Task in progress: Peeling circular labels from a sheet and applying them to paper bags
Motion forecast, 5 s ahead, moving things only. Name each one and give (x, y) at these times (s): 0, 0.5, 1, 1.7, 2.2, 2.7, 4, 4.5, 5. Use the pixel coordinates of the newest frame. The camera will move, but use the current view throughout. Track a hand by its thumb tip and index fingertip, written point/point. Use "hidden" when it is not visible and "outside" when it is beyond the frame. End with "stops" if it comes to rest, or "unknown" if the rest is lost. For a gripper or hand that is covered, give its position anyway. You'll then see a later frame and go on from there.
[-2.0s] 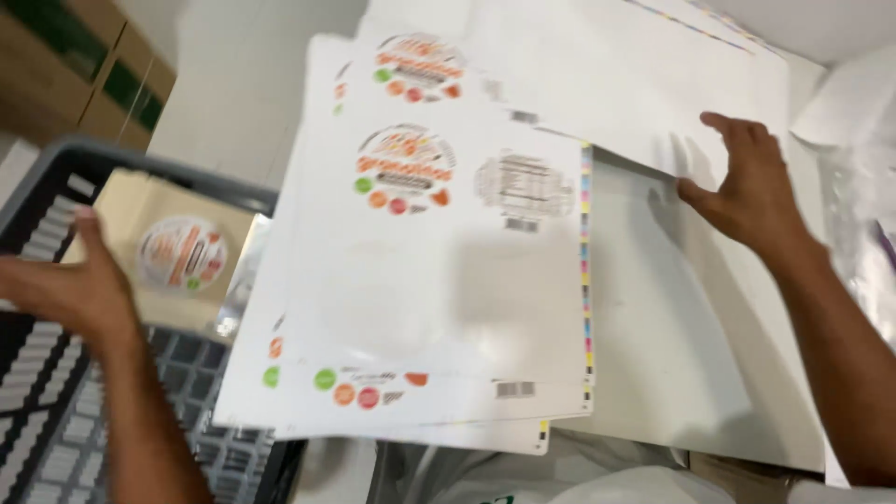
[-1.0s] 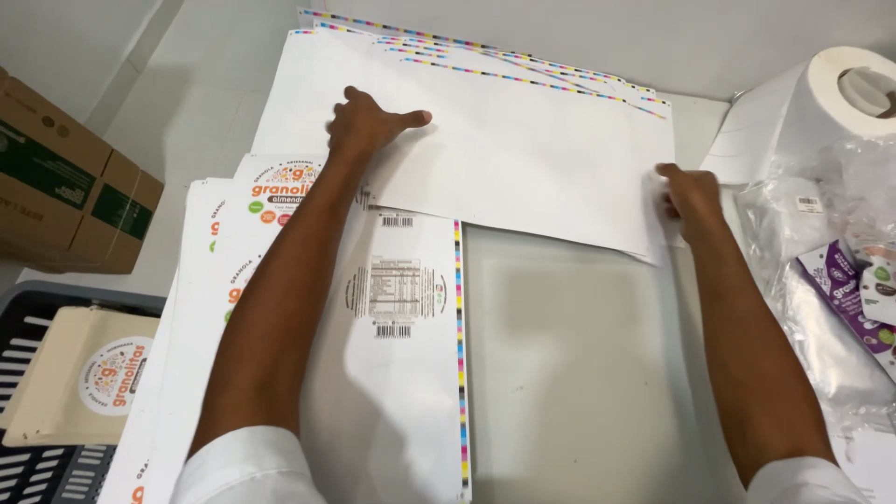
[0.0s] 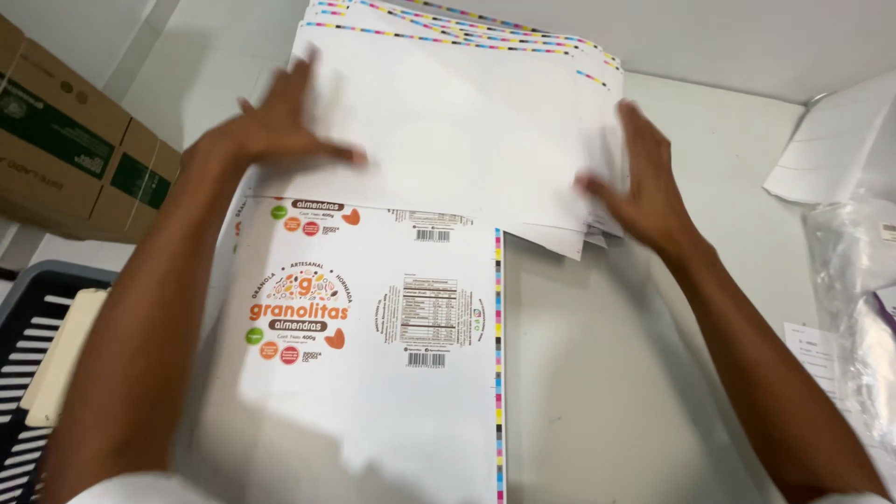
stack of blank white backing sheets: (455, 126) (448, 134) (483, 164) stops
stack of printed label sheets: (357, 357) (357, 357) (354, 347) (363, 350) (336, 330) (393, 323) hidden (292, 290) (292, 290)
partly used granolitas label sheet: (361, 357) (361, 357) (350, 344) (360, 348) (360, 334) (485, 395) hidden hidden (321, 336)
round nutrition label: (431, 316) (431, 316) (420, 320) (431, 326) (456, 336) hidden hidden hidden (415, 344)
round nutrition label: (433, 221) (433, 221) (433, 204) (437, 211) (484, 226) hidden hidden hidden (423, 225)
left hand: (361, 162)/(306, 53) (328, 138)/(243, 84) (295, 201)/(240, 166) (308, 224)/(281, 242) (320, 216)/(319, 208) (669, 486)/(695, 441) outside outside (734, 486)/(783, 463)
right hand: (580, 181)/(621, 118) (550, 232)/(554, 215) (465, 274)/(487, 236) (466, 302)/(491, 243) (511, 325)/(524, 269) outside outside outside outside

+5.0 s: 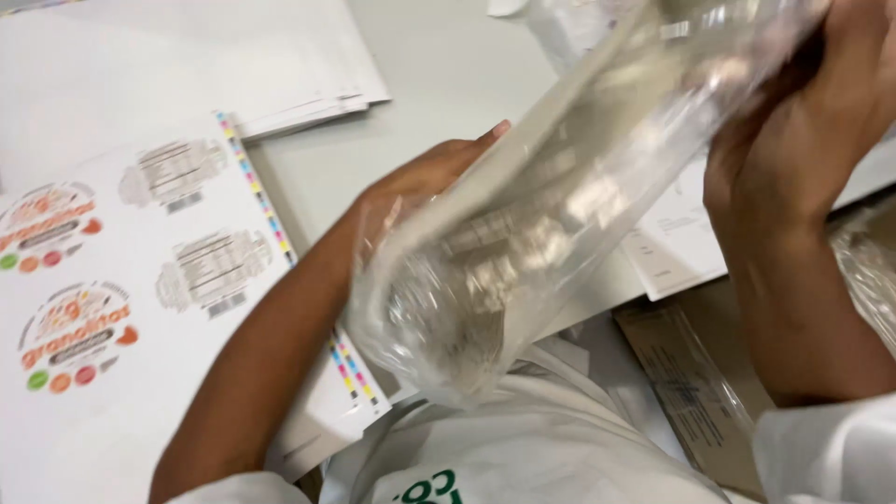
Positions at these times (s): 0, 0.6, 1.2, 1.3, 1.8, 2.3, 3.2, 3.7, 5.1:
clear plastic wrapper: (560, 203) (438, 248) (430, 267) (424, 250) (408, 211) (339, 213) (382, 366) (407, 400) outside
stack of beige paper bags: (574, 182) (441, 234) (447, 262) (446, 248) (413, 138) (373, 147) (613, 99) (407, 186) (412, 200)
left hand: (463, 208)/(504, 177) (444, 239)/(434, 216) (416, 205)/(386, 226) (369, 183)/(341, 211) (305, 150)/(276, 152) (368, 254)/(324, 206) (405, 384)/(427, 354) (431, 350)/(446, 352) (552, 250)/(539, 210)
right hand: outside/(827, 39) (515, 246)/(505, 216) (498, 223)/(523, 230) (561, 208)/(584, 222) (590, 171)/(590, 152) (322, 78)/(393, 88) (605, 41)/(599, 63) (449, 128)/(476, 135) outside

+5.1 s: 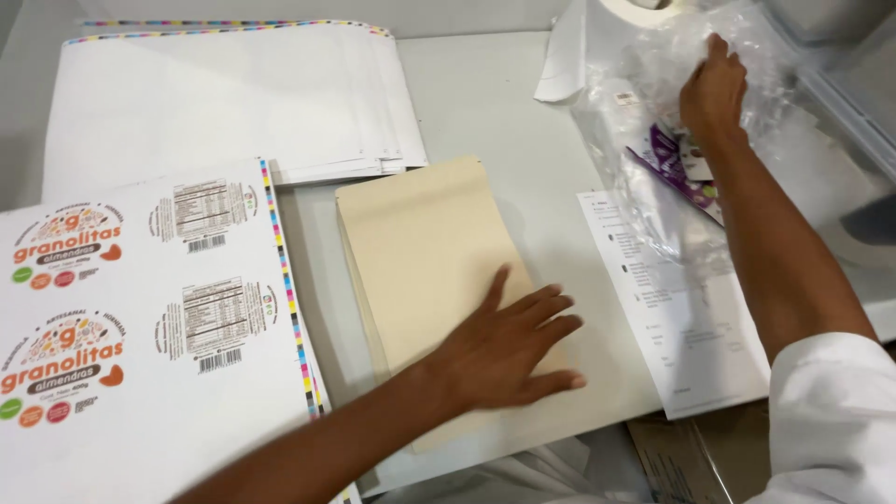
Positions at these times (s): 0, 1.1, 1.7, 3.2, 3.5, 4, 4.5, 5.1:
partly used granolitas label sheet: (147, 350) (147, 350) (122, 353) (131, 356) stops
clear plastic wrapper: (707, 77) (384, 178) (384, 178) (384, 178) (384, 178) hidden hidden hidden
stack of beige paper bags: (441, 294) (427, 296) (414, 329) stops
beige paper bag: (445, 291) (431, 295) (416, 326) stops
round nutrition label: (214, 322) (214, 322) (214, 322) (323, 327) (388, 303) (395, 282) (382, 284) (382, 284)
left hand: (580, 382)/(569, 327) (348, 478)/(325, 352) (191, 478)/(202, 451) (342, 399)/(332, 351) (331, 268)/(318, 299) (358, 247)/(337, 233) (349, 234)/(327, 203) (346, 242)/(327, 211)
right hand: (714, 71)/(715, 41) (461, 165)/(465, 133) (365, 227)/(389, 180) (361, 283)/(378, 328) (431, 256)/(455, 297) (432, 248)/(461, 262) (388, 281)/(411, 217) (399, 381)/(413, 299)

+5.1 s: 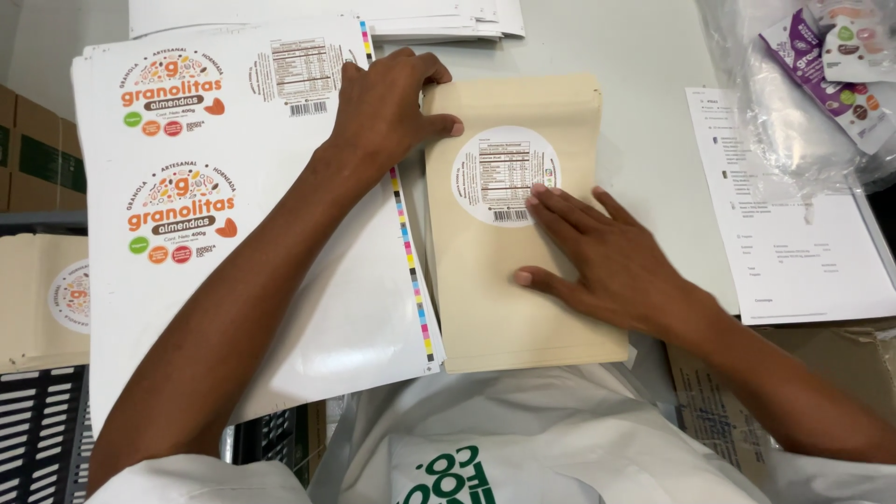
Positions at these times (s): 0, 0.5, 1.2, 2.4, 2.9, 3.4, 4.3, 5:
partly used granolitas label sheet: (255, 217) (255, 217) (255, 217) (227, 252) (227, 242) (253, 256) (236, 272) (236, 272)
beige paper bag: (525, 224) (525, 224) (616, 181) stops
round nutrition label: (505, 176) (505, 176) (603, 155) (693, 180) stops
round nutrition label: (302, 73) (302, 73) (302, 73) (302, 73) (312, 96) (155, 49) (517, 177) (513, 180)
left hand: (459, 130)/(441, 92) (457, 133)/(438, 95) (474, 94)/(460, 58) (368, 135)/(355, 141) (347, 142)/(350, 126) (54, 18)/(77, 46) (470, 138)/(458, 150) (463, 133)/(451, 86)
right hand: (518, 273)/(531, 196) (513, 279)/(504, 200) (686, 162)/(707, 169) (391, 87)/(382, 120) (349, 142)/(340, 130) (365, 155)/(383, 171) (562, 139)/(570, 178) (507, 273)/(483, 214)

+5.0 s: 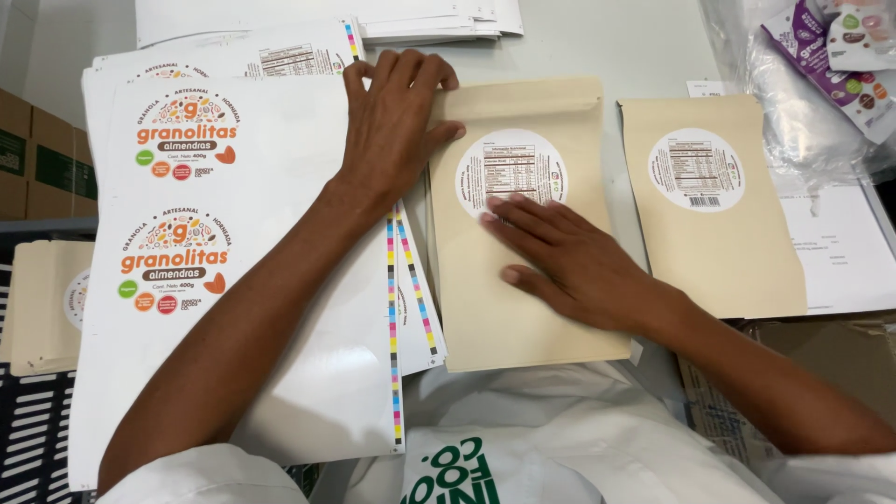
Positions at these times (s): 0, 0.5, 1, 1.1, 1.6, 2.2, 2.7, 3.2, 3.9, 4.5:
partly used granolitas label sheet: (241, 273) (241, 273) (272, 252) (314, 233) (606, 11) (578, 13) stops
granolitas label sheet: hidden hidden hidden (171, 205) (171, 205) (247, 183) (250, 186) (252, 183) (260, 171) (257, 173)
beige paper bag: (529, 225) (697, 183) (682, 214) stops
round nutrition label: (511, 178) (694, 136) (701, 166) stops
round nutrition label: hidden hidden hidden hidden (327, 306) (357, 230) (361, 240) (362, 236) (192, 162) (524, 199)
left hand: (462, 132)/(449, 86) (427, 112)/(368, 54) (382, 64)/(389, 22) (431, 30)/(419, 18) (406, 384)/(411, 273) (418, 270)/(392, 236) (404, 264)/(389, 245) (402, 263)/(396, 252) (106, 152)/(120, 172) (469, 160)/(452, 190)
right hand: (507, 271)/(482, 212) (763, 145)/(786, 150) (505, 155)/(495, 149) (432, 155)/(459, 169) (670, 10)/(668, 6) (413, 244)/(392, 246) (409, 254)/(402, 252) (408, 253)/(400, 251) (430, 255)/(426, 200) (571, 159)/(589, 202)

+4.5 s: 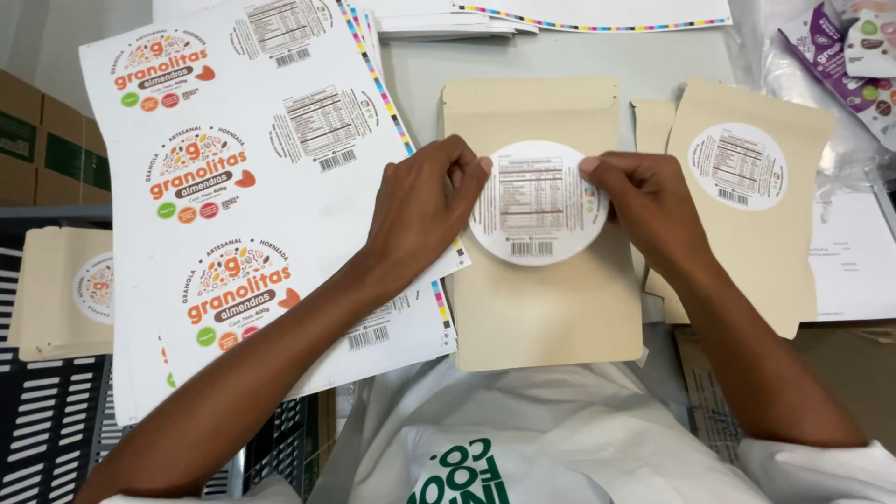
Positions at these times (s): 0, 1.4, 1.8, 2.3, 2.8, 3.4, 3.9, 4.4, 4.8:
granolitas label sheet: (273, 168) (273, 168) (269, 188) (296, 209) (298, 204) stops
beige paper bag: (542, 227) (676, 181) (726, 203) stops
round nutrition label: (536, 202) (670, 139) (707, 159) stops
round nutrition label: (325, 126) (325, 126) (325, 126) (353, 169) (205, 108) (532, 186) (528, 167) stops
left hand: (482, 161)/(464, 191) (489, 142)/(464, 127) (480, 203)/(441, 204) (399, 188)/(395, 175) (138, 88)/(143, 113) (489, 143)/(472, 161) (489, 135)/(474, 135) (482, 123)/(459, 82) (475, 127)/(465, 71)
right hand: (584, 163)/(602, 206) (755, 157)/(769, 150) (598, 126)/(587, 119) (408, 181)/(403, 174) (413, 194)/(435, 209) (584, 154)/(576, 188) (573, 134)/(584, 162) (517, 265)/(494, 205) (595, 213)/(624, 150)

